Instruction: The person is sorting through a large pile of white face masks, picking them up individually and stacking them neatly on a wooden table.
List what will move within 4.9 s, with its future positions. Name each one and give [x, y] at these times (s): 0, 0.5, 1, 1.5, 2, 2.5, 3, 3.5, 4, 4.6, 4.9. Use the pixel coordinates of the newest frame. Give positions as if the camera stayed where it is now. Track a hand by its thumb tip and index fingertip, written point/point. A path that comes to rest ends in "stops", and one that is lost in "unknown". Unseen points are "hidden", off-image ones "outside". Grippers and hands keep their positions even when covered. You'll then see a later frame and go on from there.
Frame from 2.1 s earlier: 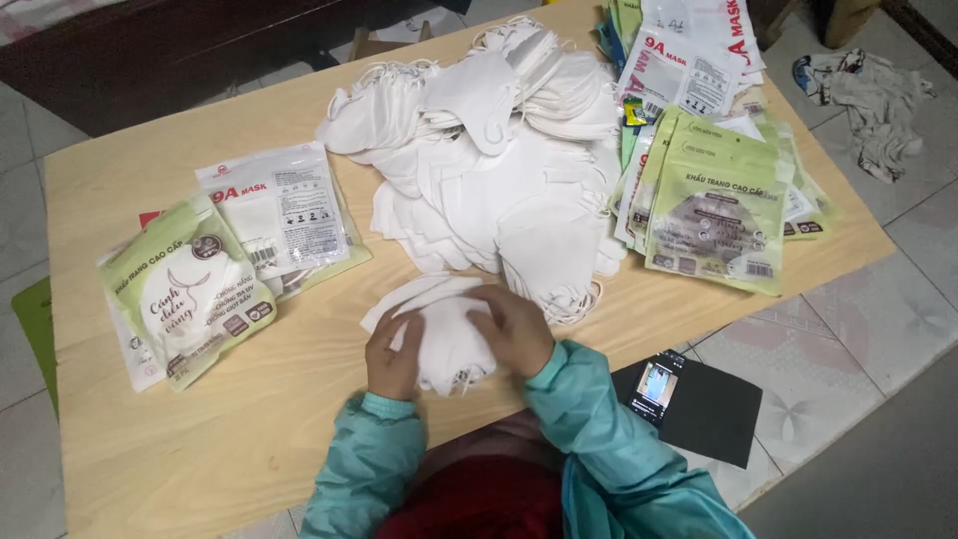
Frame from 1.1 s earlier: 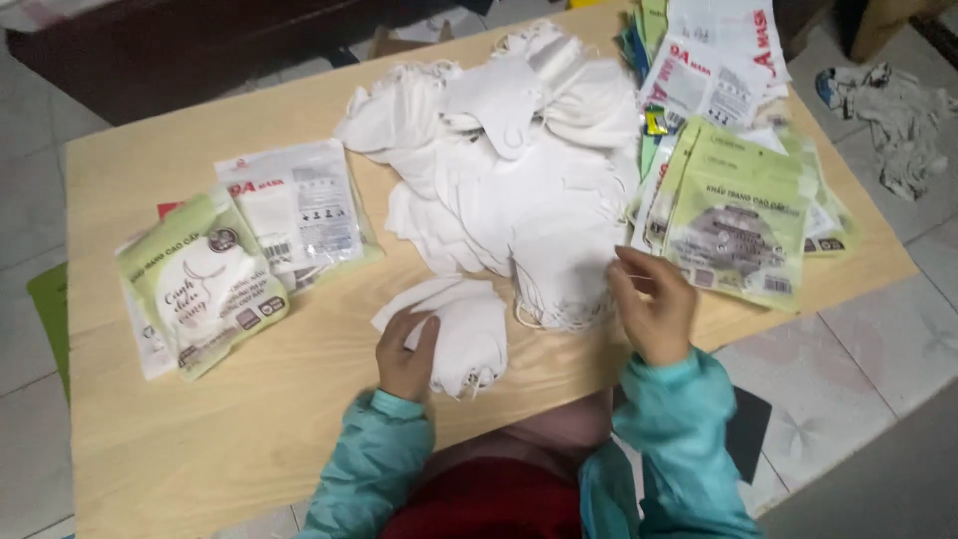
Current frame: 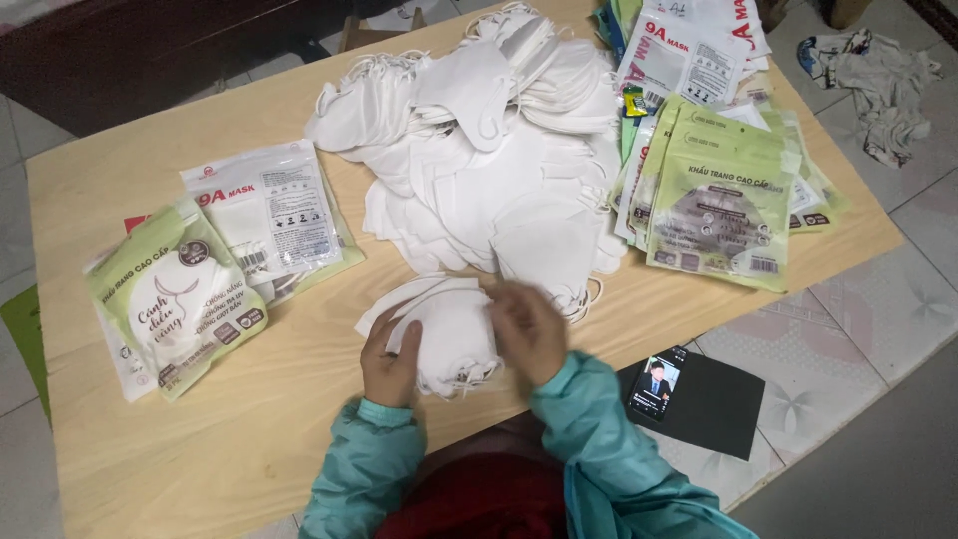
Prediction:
white face mask: [545, 255] [538, 259] [457, 336] [457, 337] hidden hidden hidden hidden hidden hidden hidden
white face mask: hidden hidden [546, 255] [539, 261] [473, 321] [457, 339] [457, 339] hidden hidden hidden hidden
white face mask: hidden hidden hidden hidden [542, 236] [536, 263] [545, 264] [457, 335] [459, 339] hidden hidden
white face mask: hidden hidden hidden hidden hidden hidden hidden [543, 258] [537, 272] [459, 336] [456, 337]
right hand: [490, 306]/[503, 288] [567, 252]/[583, 243] [474, 312]/[487, 292] [564, 251]/[585, 229] [542, 274]/[547, 266] [555, 257]/[579, 232] [599, 254]/[598, 246] [504, 295]/[505, 276] [581, 257]/[586, 254] [503, 301]/[500, 284] [578, 253]/[591, 227]

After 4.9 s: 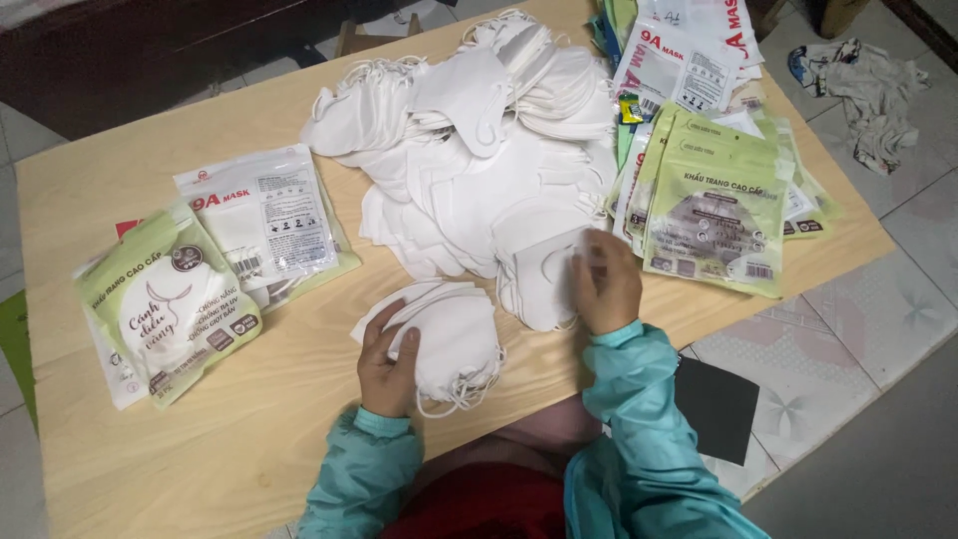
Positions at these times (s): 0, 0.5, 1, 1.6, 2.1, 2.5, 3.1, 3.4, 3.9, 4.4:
stack of white face masks: [436, 341] [436, 341] [436, 341] [436, 341] [438, 336] [441, 350] [339, 328] stops
white face mask: [455, 343] [455, 343] [455, 343] [455, 343] [452, 336] [460, 345] [353, 317] stops
white face mask: [545, 279] [539, 291] [533, 285] [537, 281] [537, 287] [543, 286] [453, 315] [447, 304] [472, 314] [468, 312]
left hand: [414, 331]/[419, 325] [415, 331]/[420, 325] [420, 332]/[422, 325] [403, 309]/[400, 302] [403, 309]/[369, 298] [433, 323]/[428, 309] [430, 287]/[432, 281] [429, 278]/[423, 272] [451, 285]/[449, 271] [434, 292]/[413, 264]
right hand: [576, 258]/[588, 232] [584, 262]/[600, 234] [560, 263]/[595, 234] [577, 258]/[592, 256] [556, 266]/[582, 246] [591, 258]/[600, 250] [557, 242]/[579, 219] [565, 239]/[578, 228] [562, 246]/[584, 223] [605, 233]/[613, 232]

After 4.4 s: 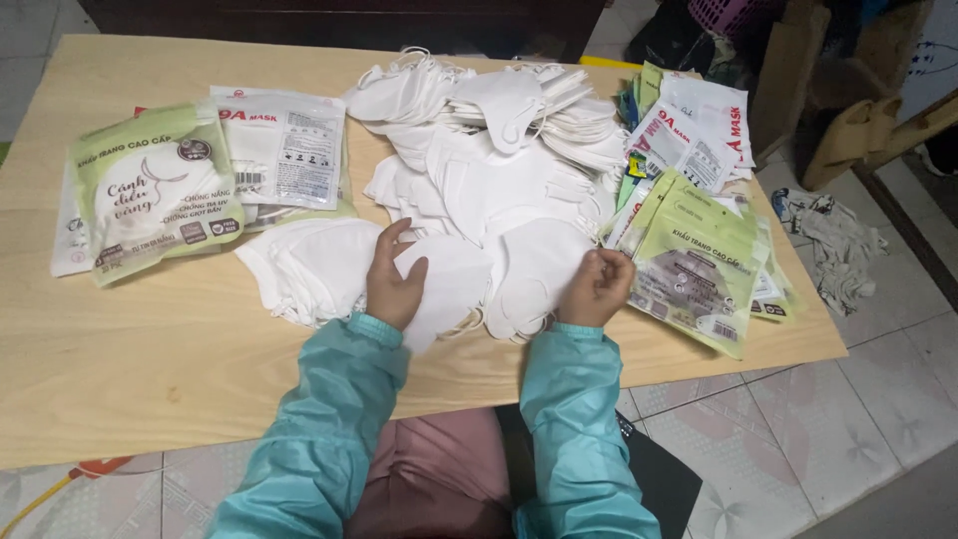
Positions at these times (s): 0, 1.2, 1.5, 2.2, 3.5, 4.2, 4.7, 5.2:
white face mask: [536, 273] [455, 290] [452, 288] hidden hidden hidden hidden hidden
white face mask: hidden [522, 276] [529, 274] [464, 297] hidden hidden hidden hidden
white face mask: hidden hidden hidden [530, 266] [464, 301] [454, 299] hidden hidden
white face mask: hidden hidden hidden hidden [524, 262] [541, 273] [464, 307] [460, 304]
left hand: [420, 258]/[410, 225] [418, 261]/[424, 235] [424, 256]/[433, 246] [430, 264]/[437, 249] [427, 263]/[427, 256] [421, 259]/[431, 247] [432, 265]/[434, 247] [424, 269]/[435, 255]
right hand: [595, 253]/[602, 253] [551, 260]/[563, 254] [573, 254]/[586, 250] [541, 265]/[571, 249] [541, 258]/[552, 247] [577, 253]/[576, 253] [537, 254]/[548, 248] [561, 250]/[573, 250]

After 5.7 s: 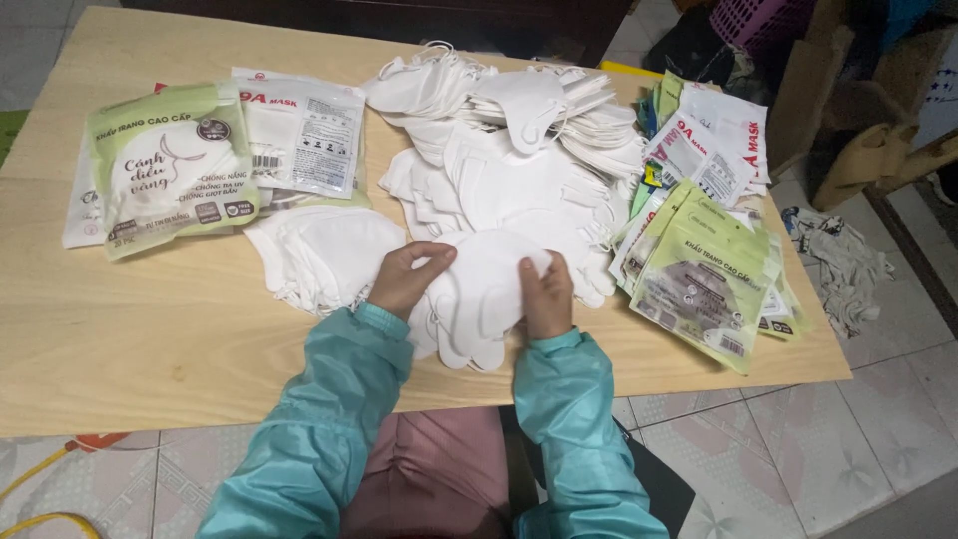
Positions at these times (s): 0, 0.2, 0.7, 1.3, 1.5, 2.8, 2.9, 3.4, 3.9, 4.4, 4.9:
white face mask: [491, 286] [478, 302] [474, 304] [472, 302] [476, 303] hidden hidden hidden hidden hidden hidden
white face mask: hidden [542, 238] [541, 250] [559, 245] [567, 245] [488, 301] [479, 308] [476, 308] hidden hidden hidden
white face mask: hidden hidden hidden hidden hidden hidden [529, 226] [529, 240] [521, 282] [481, 301] [475, 307]
right hand: [528, 259]/[533, 252] [531, 257]/[536, 254] [567, 252]/[584, 245] [591, 258]/[628, 242] [606, 260]/[646, 250] [538, 284]/[553, 268] [524, 282]/[539, 264] [570, 249]/[577, 242] [585, 256]/[594, 253] [533, 272]/[536, 263] [521, 276]/[527, 271]

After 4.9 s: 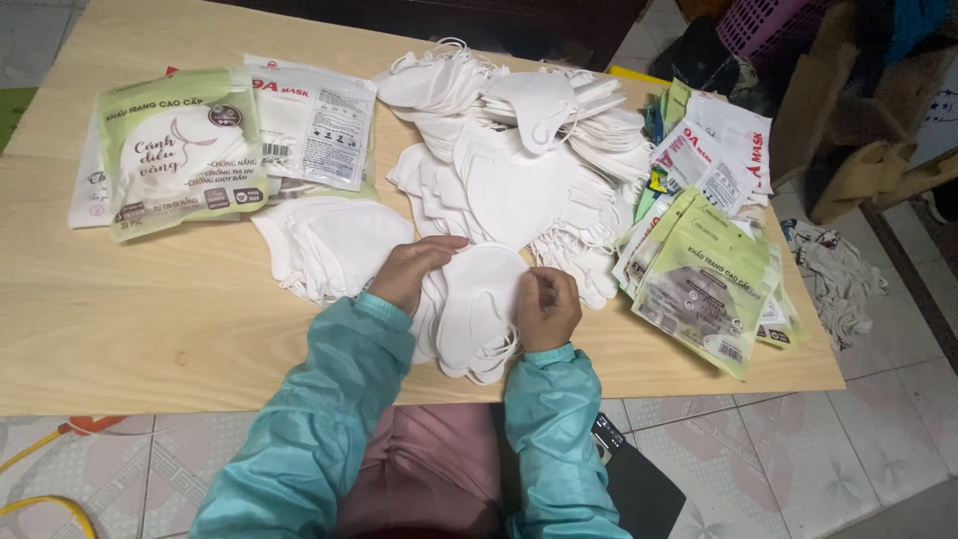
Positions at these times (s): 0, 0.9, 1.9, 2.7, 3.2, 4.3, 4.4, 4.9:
white face mask: [515, 192] [515, 192] [515, 192] [518, 190] [551, 202] [459, 315] [463, 313] hidden
white face mask: hidden hidden hidden hidden [497, 208] [505, 196] [506, 202] [497, 298]
left hand: [449, 253]/[459, 254] [454, 251]/[463, 250] [437, 237]/[448, 225] [458, 272]/[475, 269] [455, 270]/[473, 264] [459, 278]/[467, 265] [458, 278]/[467, 261] [450, 238]/[469, 254]
right hand: [527, 275]/[534, 270] [506, 280]/[518, 268] [542, 275]/[548, 275] [515, 250]/[514, 211] [580, 228]/[582, 223] [485, 239]/[494, 224] [510, 228]/[508, 220] [550, 260]/[544, 256]

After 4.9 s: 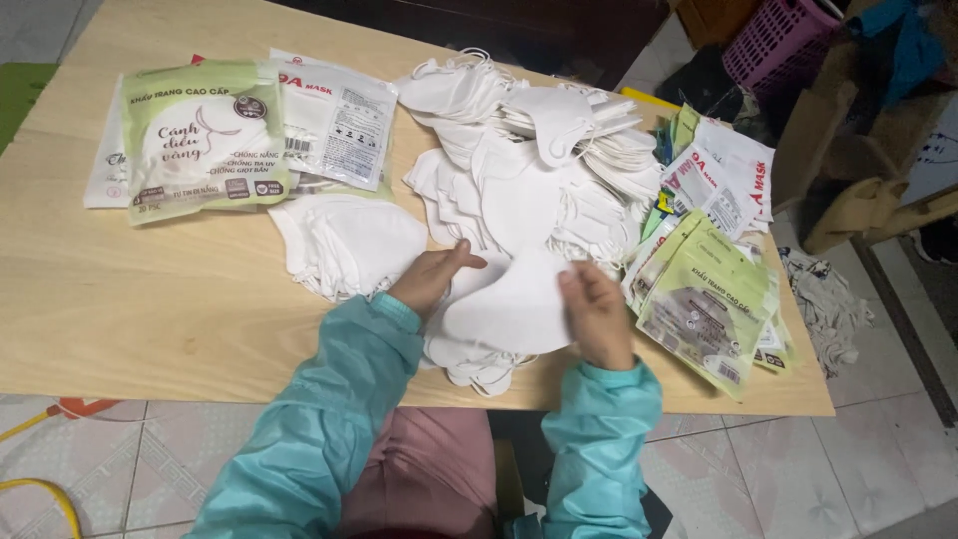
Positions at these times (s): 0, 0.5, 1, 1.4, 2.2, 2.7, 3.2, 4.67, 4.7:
white face mask: [512, 304] [474, 314] [484, 311] hidden hidden hidden hidden hidden hidden
white face mask: [521, 202] [522, 205] [571, 211] [496, 295] [481, 298] [481, 298] [475, 302] stops
left hand: [468, 242]/[484, 259] [471, 280]/[481, 255] [470, 275]/[486, 260] [467, 240]/[479, 255] [468, 259]/[472, 254] stops
right hand: [566, 270]/[560, 266] [500, 247]/[515, 231] [601, 234]/[599, 222] [557, 275]/[550, 273] [529, 297]/[530, 298] [533, 274]/[532, 267] [509, 237]/[517, 220] [507, 222]/[511, 214] [512, 220]/[513, 213]

